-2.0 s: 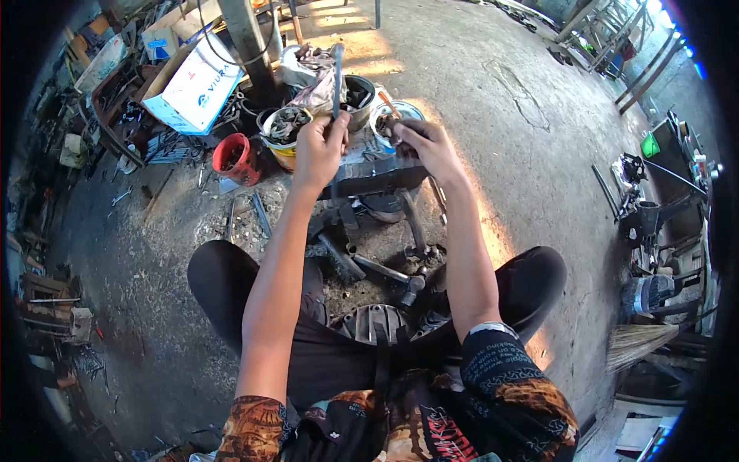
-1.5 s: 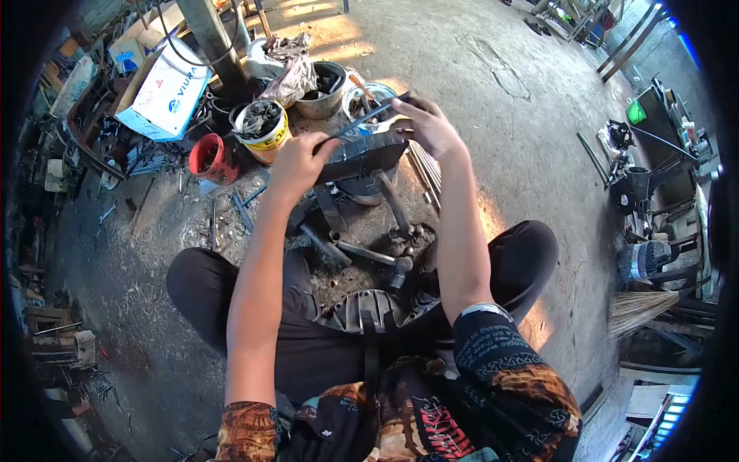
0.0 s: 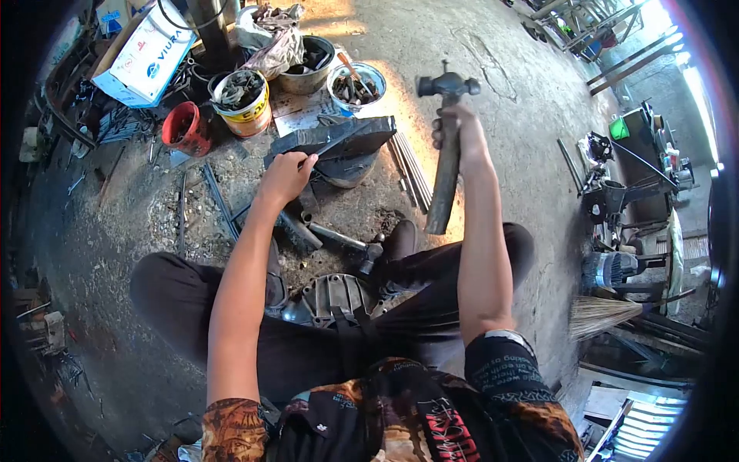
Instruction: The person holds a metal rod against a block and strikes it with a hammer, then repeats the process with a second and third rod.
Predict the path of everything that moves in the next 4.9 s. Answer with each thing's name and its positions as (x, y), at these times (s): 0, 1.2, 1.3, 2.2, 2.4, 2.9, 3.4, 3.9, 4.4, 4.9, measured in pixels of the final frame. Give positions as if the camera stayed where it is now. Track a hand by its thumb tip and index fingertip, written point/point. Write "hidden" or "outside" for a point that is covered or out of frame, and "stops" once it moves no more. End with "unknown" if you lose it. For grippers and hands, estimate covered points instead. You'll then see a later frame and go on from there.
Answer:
large ball-peen hammer with wooden handle: (448, 144) (403, 156) (398, 167) (408, 155) (397, 169) (407, 164) (406, 153) (403, 171) (410, 157) (405, 172)
right hand: (444, 106)/(440, 114) (386, 132)/(399, 136) (385, 140)/(400, 147) (397, 125)/(408, 131) (384, 137)/(400, 146) (395, 131)/(403, 148) (392, 129)/(403, 132) (394, 132)/(399, 154) (401, 120)/(408, 137) (399, 134)/(396, 152)

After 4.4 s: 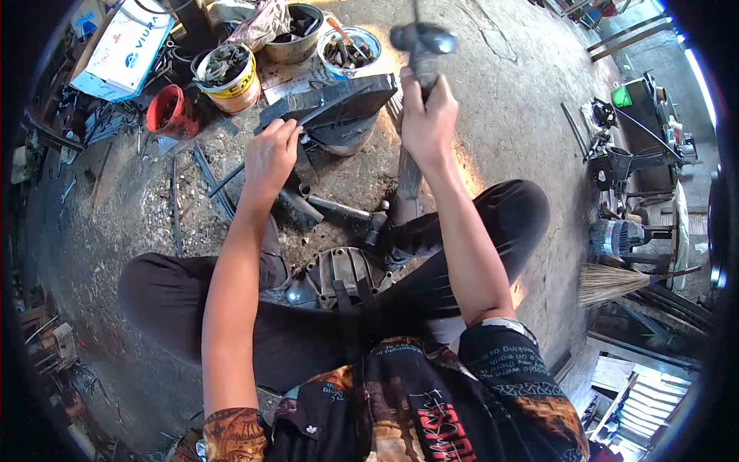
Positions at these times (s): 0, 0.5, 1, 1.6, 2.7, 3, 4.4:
large ball-peen hammer with wooden handle: (417, 113) (409, 133) (411, 118) (410, 135) (412, 136) (399, 131) (408, 117)
right hand: (404, 73)/(412, 91) (401, 91)/(399, 111) (392, 83)/(406, 100) (400, 92)/(398, 112) (404, 87)/(404, 113) (380, 98)/(398, 114) (387, 84)/(399, 93)

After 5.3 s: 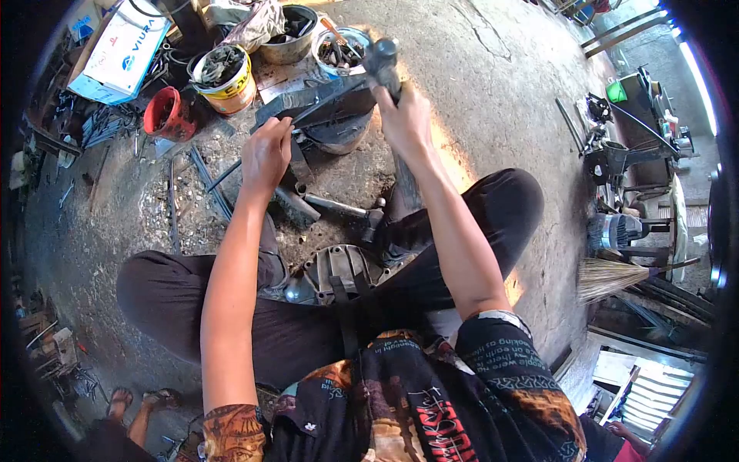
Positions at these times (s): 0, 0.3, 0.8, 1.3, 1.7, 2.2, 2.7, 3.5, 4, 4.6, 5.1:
large ball-peen hammer with wooden handle: (396, 119) (397, 126) (405, 118) (405, 103) (411, 127) (400, 116) (401, 128) (393, 123) (403, 119) (394, 125) (408, 119)
right hand: (374, 84)/(395, 95) (379, 85)/(397, 101) (390, 79)/(400, 101) (386, 74)/(396, 89) (401, 83)/(404, 108) (384, 80)/(401, 98) (388, 87)/(393, 111) (368, 89)/(385, 107) (386, 81)/(398, 104) (375, 90)/(392, 102) (395, 77)/(397, 99)

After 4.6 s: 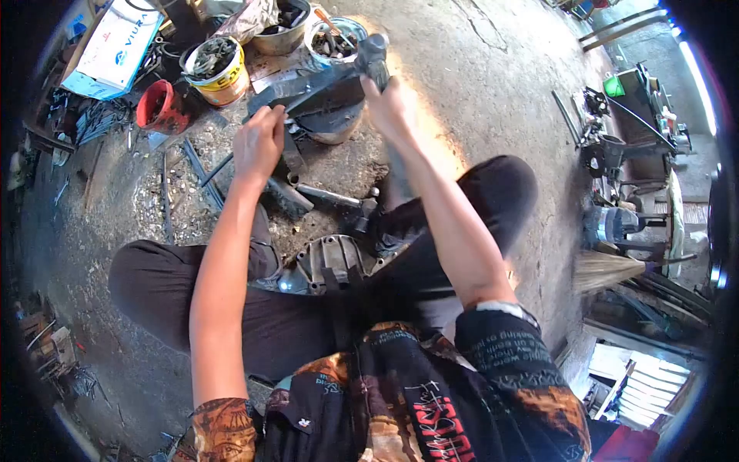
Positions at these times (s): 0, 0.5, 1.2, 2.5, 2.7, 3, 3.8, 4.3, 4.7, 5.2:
large ball-peen hammer with wooden handle: (386, 113) (400, 107) (391, 115) (394, 116) (397, 102) (388, 100) (393, 104) (385, 113) (400, 106) (395, 89)
right hand: (366, 78)/(384, 90) (386, 65)/(389, 87) (375, 75)/(391, 89) (382, 70)/(387, 99) (382, 60)/(389, 85) (366, 63)/(381, 76) (376, 62)/(387, 81) (369, 79)/(389, 84) (389, 63)/(403, 89) (375, 53)/(389, 71)

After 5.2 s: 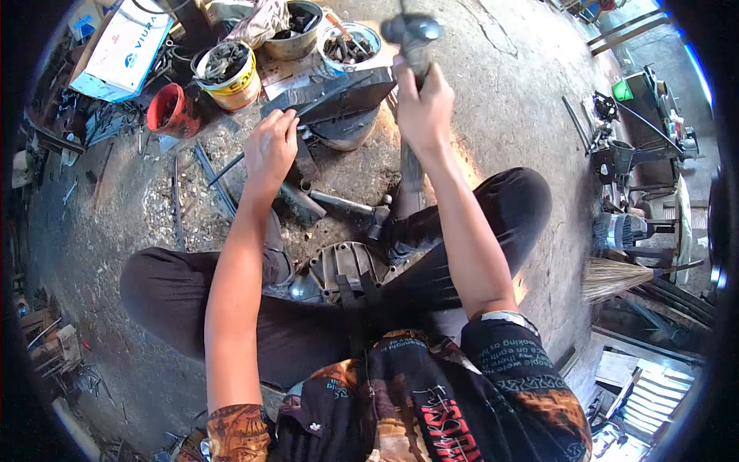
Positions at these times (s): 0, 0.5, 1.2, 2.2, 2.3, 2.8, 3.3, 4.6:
large ball-peen hammer with wooden handle: (412, 99) (412, 121) (402, 115) (410, 95) (399, 120) (413, 111) (413, 103) (412, 122)
right hand: (393, 63)/(406, 80) (399, 76)/(403, 101) (377, 80)/(396, 94) (394, 62)/(400, 80) (380, 81)/(396, 101) (398, 69)/(411, 91) (404, 63)/(405, 82) (396, 80)/(403, 103)

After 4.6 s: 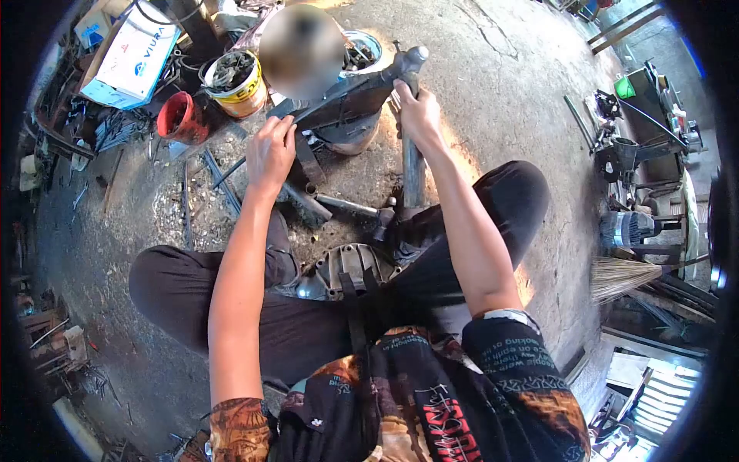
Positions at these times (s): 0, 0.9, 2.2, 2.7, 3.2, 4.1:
large ball-peen hammer with wooden handle: (410, 122) (407, 106) (409, 122) (405, 107) (400, 121) (405, 122)
right hand: (393, 82)/(401, 104) (383, 72)/(399, 86) (389, 84)/(401, 109) (385, 71)/(396, 89) (385, 84)/(397, 104) (384, 82)/(401, 98)

